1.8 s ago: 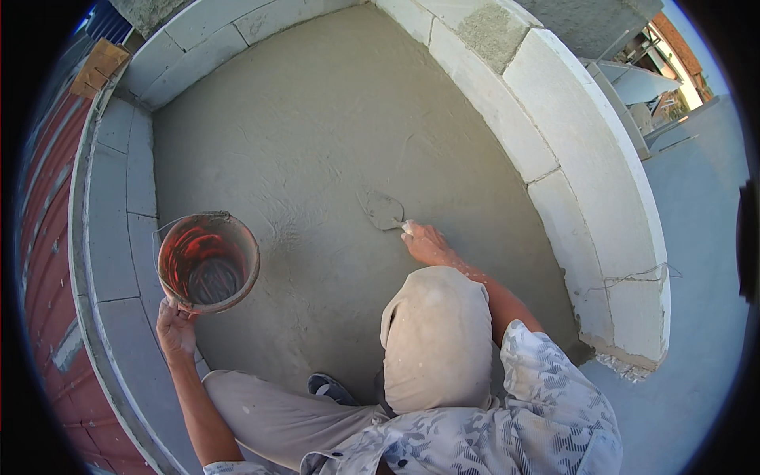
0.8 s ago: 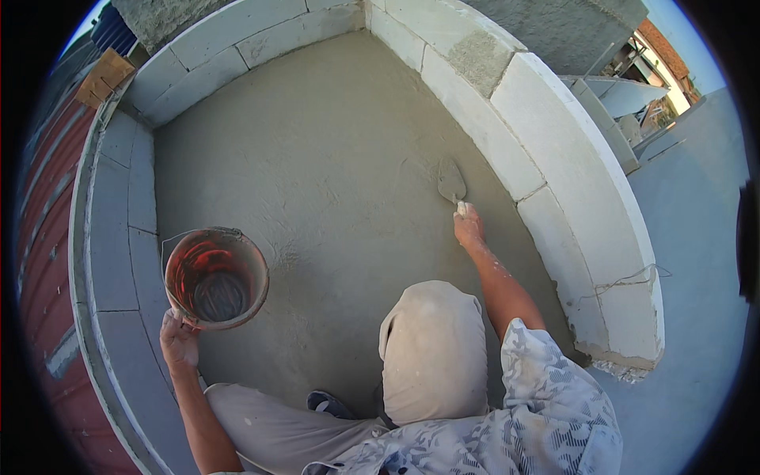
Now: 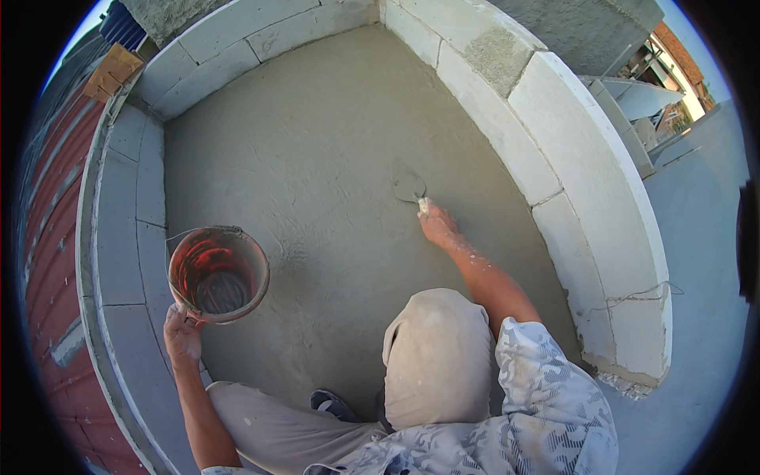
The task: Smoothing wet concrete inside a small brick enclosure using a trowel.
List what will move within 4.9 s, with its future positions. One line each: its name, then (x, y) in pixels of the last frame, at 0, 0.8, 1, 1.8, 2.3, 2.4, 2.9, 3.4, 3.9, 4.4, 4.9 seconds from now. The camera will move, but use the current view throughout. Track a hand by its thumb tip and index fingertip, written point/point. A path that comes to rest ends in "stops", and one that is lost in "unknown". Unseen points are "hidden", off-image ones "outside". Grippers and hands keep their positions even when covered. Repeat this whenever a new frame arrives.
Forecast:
red cement-stained bucket: (218, 275) (218, 285) (219, 290) (230, 273) (242, 288) (241, 290) (239, 289) (217, 261) (223, 262) (229, 258) (244, 272)
wooden-handled metal trowel: (411, 188) (325, 231) (348, 226) (313, 213) (243, 236) (245, 240) (278, 287) (233, 260) (323, 224) (286, 238) (308, 229)
left hand: (179, 307)/(184, 301) (178, 316)/(184, 313) (179, 321)/(184, 318) (204, 296)/(200, 298) (220, 294)/(216, 301) (220, 294)/(216, 302) (209, 288)/(207, 302) (194, 286)/(197, 297) (188, 289)/(192, 293) (193, 281)/(197, 290) (210, 281)/(211, 293)
right hand: (421, 217)/(427, 203) (355, 244)/(355, 226) (381, 245)/(377, 226) (385, 240)/(369, 213) (305, 230)/(275, 225) (307, 234)/(279, 227) (313, 286)/(314, 274) (291, 273)/(291, 264) (379, 235)/(370, 222) (345, 246)/(353, 244) (349, 227)/(357, 213)

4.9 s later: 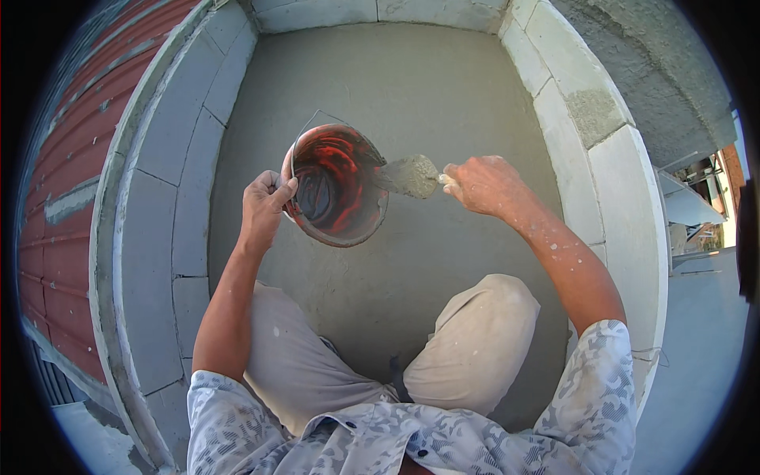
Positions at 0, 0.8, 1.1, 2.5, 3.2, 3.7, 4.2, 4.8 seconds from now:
red cement-stained bucket: (334, 185) (297, 196) (286, 196) (298, 196) (291, 205) (324, 175) (335, 174) (333, 170)
wooden-handled metal trowel: (413, 177) (543, 239) (593, 256) (575, 280) (568, 273) (417, 173) (348, 181) (345, 190)
left hand: (293, 178)/(287, 190) (246, 185)/(253, 192) (237, 188)/(243, 194) (244, 189)/(254, 191) (247, 196)/(252, 199) (285, 191)/(279, 189) (292, 197)/(287, 188) (292, 197)/(290, 186)
right hand: (453, 191)/(461, 184) (531, 273)/(528, 276) (563, 284)/(570, 285) (559, 306)/(567, 308) (555, 303)/(563, 306) (476, 225)/(471, 198) (396, 210)/(390, 189) (401, 217)/(384, 195)

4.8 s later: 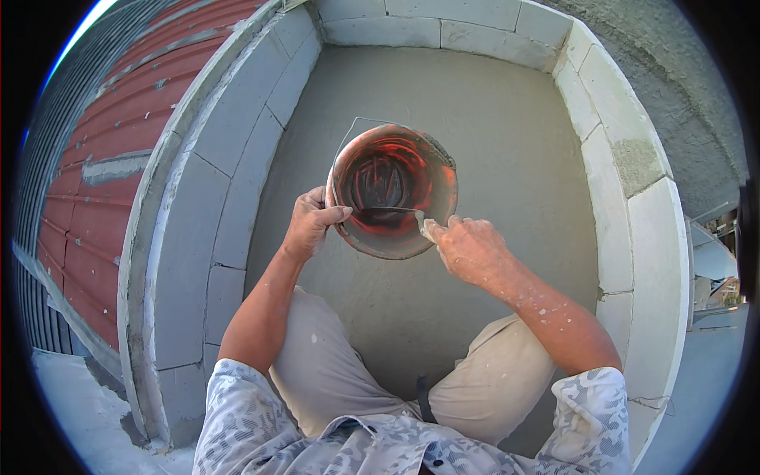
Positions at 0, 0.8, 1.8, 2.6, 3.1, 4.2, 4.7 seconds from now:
red cement-stained bucket: (391, 191) (395, 189) (404, 218) (373, 202) (355, 201) (294, 219) (299, 216)
wooden-handled metal trowel: (399, 211) (406, 210) (407, 231) (519, 223) (605, 269) (619, 230) (596, 254)
left hand: (348, 211)/(347, 201) (359, 210)/(357, 202) (367, 219)/(350, 219) (327, 197)/(321, 203) (302, 190)/(308, 196) (244, 221)/(254, 220) (250, 216)/(260, 216)
right hand: (449, 243)/(435, 221) (451, 241)/(443, 221) (441, 249)/(445, 247) (523, 279)/(524, 273) (583, 297)/(580, 299) (596, 253)/(602, 254) (574, 277)/(579, 278)

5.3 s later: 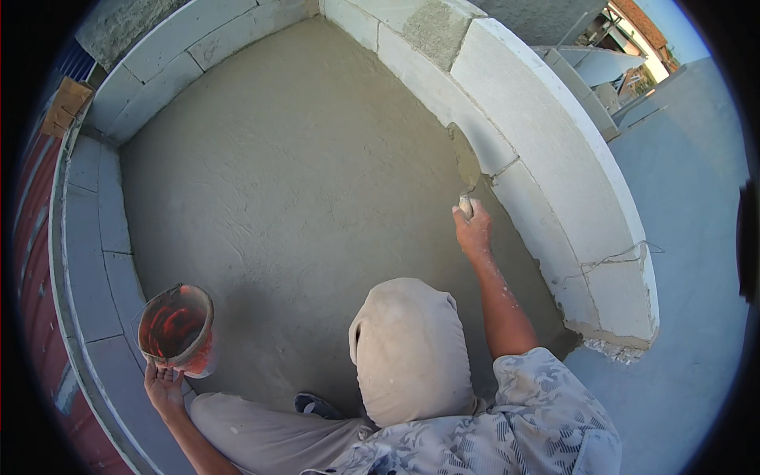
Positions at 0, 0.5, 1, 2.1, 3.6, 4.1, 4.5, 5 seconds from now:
red cement-stained bucket: (177, 330) (179, 329) (179, 329) (192, 303) (188, 303) (188, 300) (187, 299) (192, 294)
wooden-handled metal trowel: (467, 166) (469, 155) (452, 203) (461, 213) (467, 201) (463, 190) (454, 223) (471, 247)
left hand: (148, 362)/(154, 355) (149, 361)/(155, 354) (150, 361)/(155, 353) (151, 336)/(158, 325) (148, 333)/(156, 327) (150, 333)/(156, 323) stops
right hand: (455, 208)/(465, 202) (456, 204)/(468, 192) (444, 253)/(455, 238) (462, 246)/(470, 236) (457, 234)/(464, 232) (457, 215)/(463, 216) (459, 253)/(465, 249) (474, 280)/(481, 274)

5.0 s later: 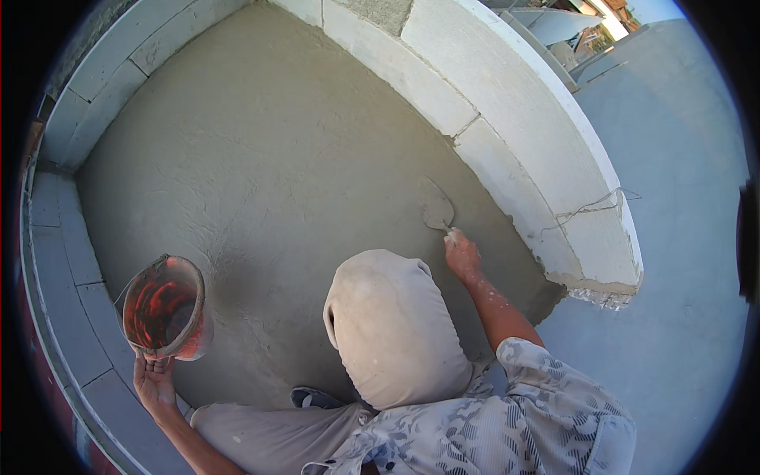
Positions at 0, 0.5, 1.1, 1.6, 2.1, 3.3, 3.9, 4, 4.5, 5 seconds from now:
red cement-stained bucket: (166, 309) (161, 310) (162, 309) (155, 317) (160, 319) (149, 296) (172, 299) (176, 307) (172, 309) (165, 303)
wooden-handled metal trowel: (438, 211) (410, 225) (423, 207) (484, 271) (365, 169) (221, 203) (148, 282) (145, 315) (154, 278) (150, 275)
left hand: (137, 356)/(142, 345) (134, 356)/(138, 345) (132, 357)/(137, 343) (130, 357)/(135, 346) (138, 364)/(143, 354) (149, 343)/(144, 340) (170, 337)/(167, 331) (176, 337)/(172, 331) (164, 348)/(160, 340) (158, 351)/(152, 346)
right hand: (446, 244)/(452, 237) (430, 253)/(436, 250) (439, 234)/(444, 237) (477, 284)/(473, 292) (374, 197)/(382, 193) (292, 226)/(280, 203) (171, 270)/(176, 265) (169, 300)/(172, 293) (209, 277)/(187, 268) (217, 276)/(189, 269)

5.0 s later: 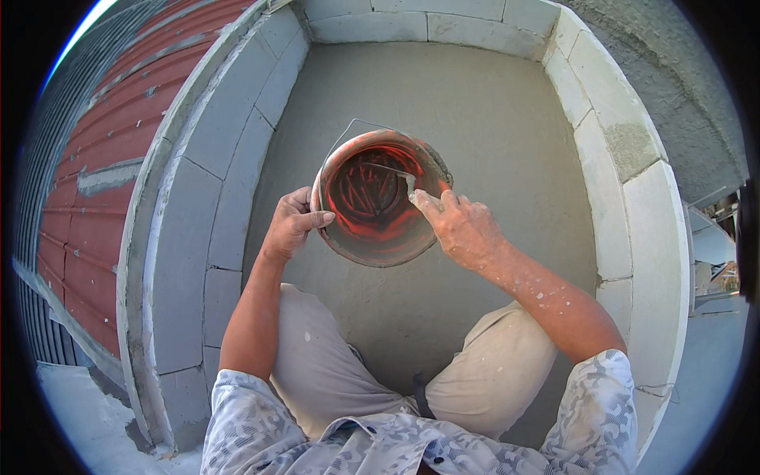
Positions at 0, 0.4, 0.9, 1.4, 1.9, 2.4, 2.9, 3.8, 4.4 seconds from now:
red cement-stained bucket: (381, 197) (385, 195) (386, 200) (384, 201) (375, 192) (344, 184) (344, 191) (331, 189) (341, 195)
wooden-handled metal trowel: (393, 171) (382, 177) (393, 190) (403, 202) (412, 203) (539, 240) (569, 250) (557, 237) (571, 253)
left hand: (332, 215)/(327, 207) (338, 215)/(337, 203) (343, 218)/(334, 213) (346, 218)/(332, 218) (333, 205)/(326, 207) (303, 195)/(299, 198) (301, 199)/(296, 204) (289, 201)/(283, 204) (296, 200)/(290, 205)
right hand: (443, 224)/(428, 200) (438, 220)/(424, 197) (446, 232)/(432, 211) (434, 240)/(428, 223) (468, 236)/(463, 238) (532, 283)/(542, 278) (551, 280)/(559, 283) (559, 258)/(565, 255) (558, 268)/(562, 269)

